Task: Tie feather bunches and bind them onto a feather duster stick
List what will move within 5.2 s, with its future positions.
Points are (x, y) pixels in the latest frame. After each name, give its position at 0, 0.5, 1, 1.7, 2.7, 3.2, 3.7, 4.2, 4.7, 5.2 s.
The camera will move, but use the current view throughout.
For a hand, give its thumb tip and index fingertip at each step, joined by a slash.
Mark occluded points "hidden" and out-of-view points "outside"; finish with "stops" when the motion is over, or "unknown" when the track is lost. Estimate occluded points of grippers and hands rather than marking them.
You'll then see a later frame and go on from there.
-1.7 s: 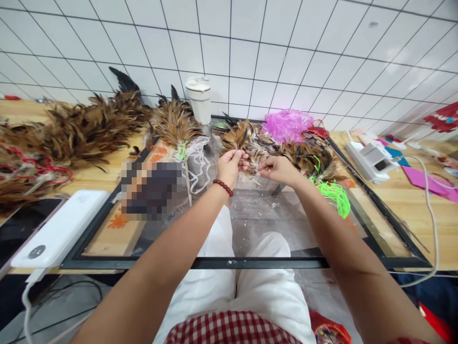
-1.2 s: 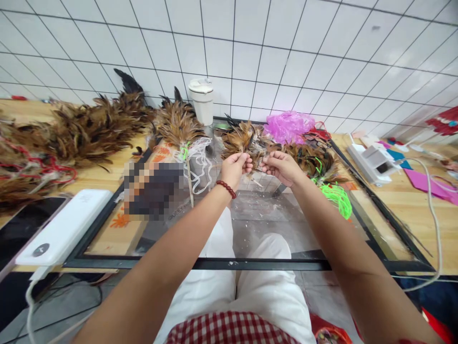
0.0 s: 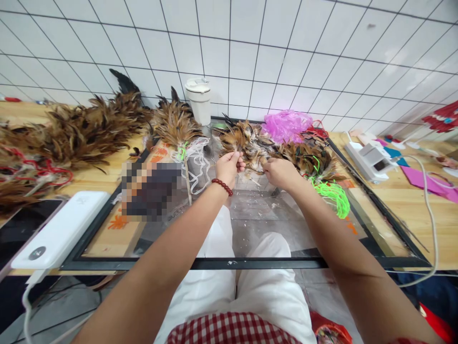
small bunch of brown feathers: (235, 141) (242, 142) (250, 146) (238, 142) (253, 148) (256, 148) (254, 149) (235, 140) (247, 147) (237, 140)
left hand: (239, 152)/(242, 155) (247, 155)/(248, 159) (255, 160)/(255, 166) (244, 153)/(246, 157) (255, 167)/(256, 172) (254, 162)/(256, 166) (258, 164)/(255, 170) (238, 152)/(241, 155) (251, 165)/(250, 172) (243, 148)/(244, 155)
right hand: (268, 172)/(266, 173) (257, 162)/(260, 152) (255, 162)/(256, 161) (265, 172)/(259, 173) (259, 158)/(262, 157) (257, 158)/(261, 163) (254, 163)/(257, 166) (258, 165)/(255, 165) (258, 164)/(258, 165) (271, 157)/(270, 156)

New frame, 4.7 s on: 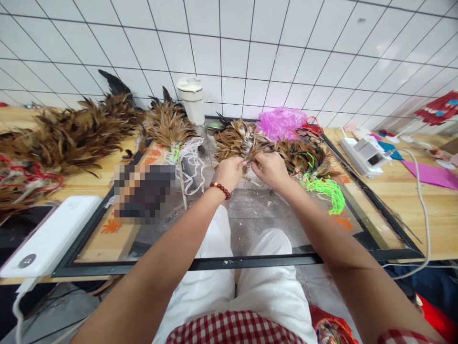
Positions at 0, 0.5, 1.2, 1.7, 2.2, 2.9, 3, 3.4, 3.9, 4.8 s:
small bunch of brown feathers: (241, 146) (230, 139) (237, 142) (245, 145) (237, 143) (236, 141) (236, 142) (248, 147) (247, 147) (243, 148)
left hand: (245, 163)/(245, 171) (237, 147)/(238, 154) (242, 153)/(244, 159) (251, 160)/(250, 166) (243, 157)/(246, 161) (244, 152)/(243, 158) (244, 153)/(244, 158) (257, 162)/(253, 168) (253, 159)/(253, 165) (250, 161)/(251, 165)
right hand: (253, 163)/(253, 164) (266, 155)/(264, 154) (251, 157)/(254, 160) (250, 159)/(254, 160) (254, 153)/(258, 158) (249, 158)/(250, 160) (251, 155)/(249, 157) (253, 162)/(252, 166) (251, 157)/(253, 161) (251, 154)/(254, 157)

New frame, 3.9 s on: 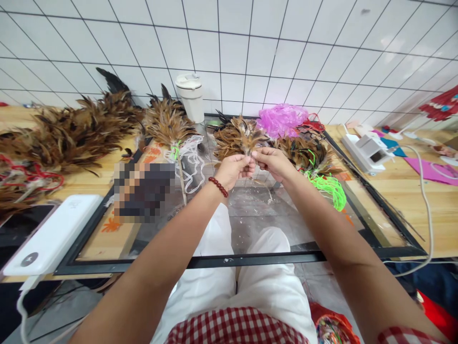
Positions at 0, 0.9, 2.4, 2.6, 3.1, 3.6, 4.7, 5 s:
small bunch of brown feathers: (247, 144) (243, 145) (243, 144) (244, 144) (230, 139) (236, 141) (252, 146) (255, 147)
left hand: (253, 157)/(253, 163) (250, 159)/(251, 163) (249, 157)/(251, 160) (253, 159)/(252, 162) (238, 149)/(238, 154) (246, 154)/(245, 158) (259, 163)/(254, 170) (258, 163)/(259, 168)
right hand: (251, 155)/(253, 159) (251, 152)/(254, 155) (251, 154)/(253, 158) (253, 155)/(254, 158) (251, 165)/(244, 165) (255, 155)/(251, 158) (253, 159)/(254, 166) (252, 158)/(257, 162)

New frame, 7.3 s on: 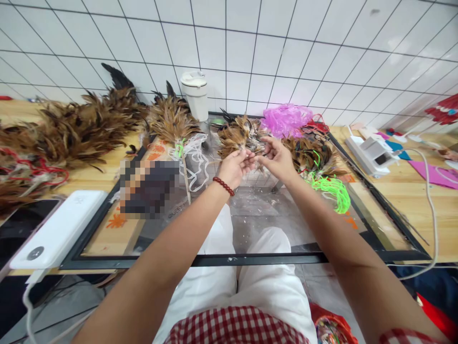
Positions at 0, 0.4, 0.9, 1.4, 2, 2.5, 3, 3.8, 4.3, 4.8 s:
small bunch of brown feathers: (239, 140) (234, 137) (244, 143) (251, 145) (235, 139) (238, 138) (246, 141) (240, 139) (243, 140) (250, 146)
left hand: (248, 150)/(250, 154) (243, 147)/(244, 152) (251, 156)/(252, 160) (255, 162)/(255, 167) (244, 151)/(245, 155) (245, 152)/(247, 155) (251, 156)/(253, 157) (247, 154)/(249, 156) (249, 154)/(252, 156) (256, 161)/(256, 164)

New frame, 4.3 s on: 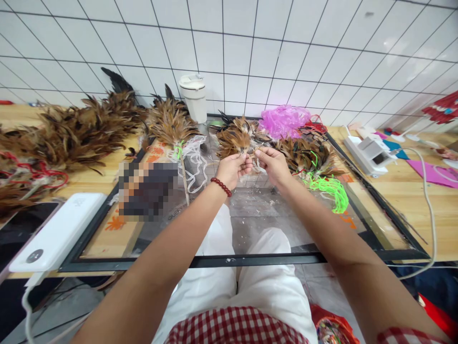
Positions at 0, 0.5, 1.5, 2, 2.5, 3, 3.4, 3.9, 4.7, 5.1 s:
small bunch of brown feathers: (241, 141) (248, 147) (250, 146) (234, 141) (236, 139) (244, 144) (235, 140) (239, 142) (244, 148) (232, 141)
left hand: (247, 155)/(250, 158) (254, 162)/(254, 165) (255, 161)/(255, 166) (241, 154)/(244, 157) (245, 152)/(247, 156) (250, 157)/(252, 160) (244, 152)/(245, 155) (246, 158)/(248, 161) (250, 167)/(248, 173) (239, 156)/(241, 158)
right hand: (255, 152)/(256, 156) (263, 146)/(265, 151) (259, 163)/(263, 168) (262, 155)/(263, 158) (267, 156)/(269, 158) (258, 158)/(256, 154) (256, 175)/(256, 174) (253, 161)/(250, 160) (253, 163)/(249, 165) (257, 160)/(256, 158)

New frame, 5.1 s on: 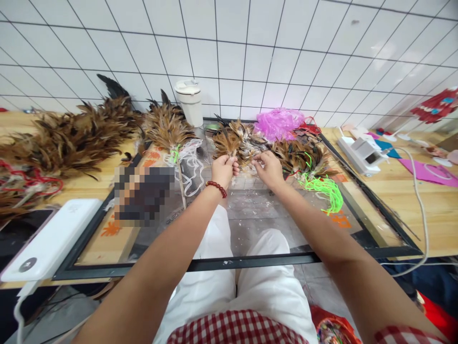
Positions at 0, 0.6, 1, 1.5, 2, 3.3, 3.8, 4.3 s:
single light brown feather: hidden (253, 155) (246, 181) stops
right hand: (253, 162)/(252, 160) (259, 152)/(260, 158) (251, 160)/(255, 150) (252, 158)/(254, 153) (263, 155)/(262, 144) (250, 161)/(247, 157) (252, 161)/(246, 161) (254, 150)/(253, 149)

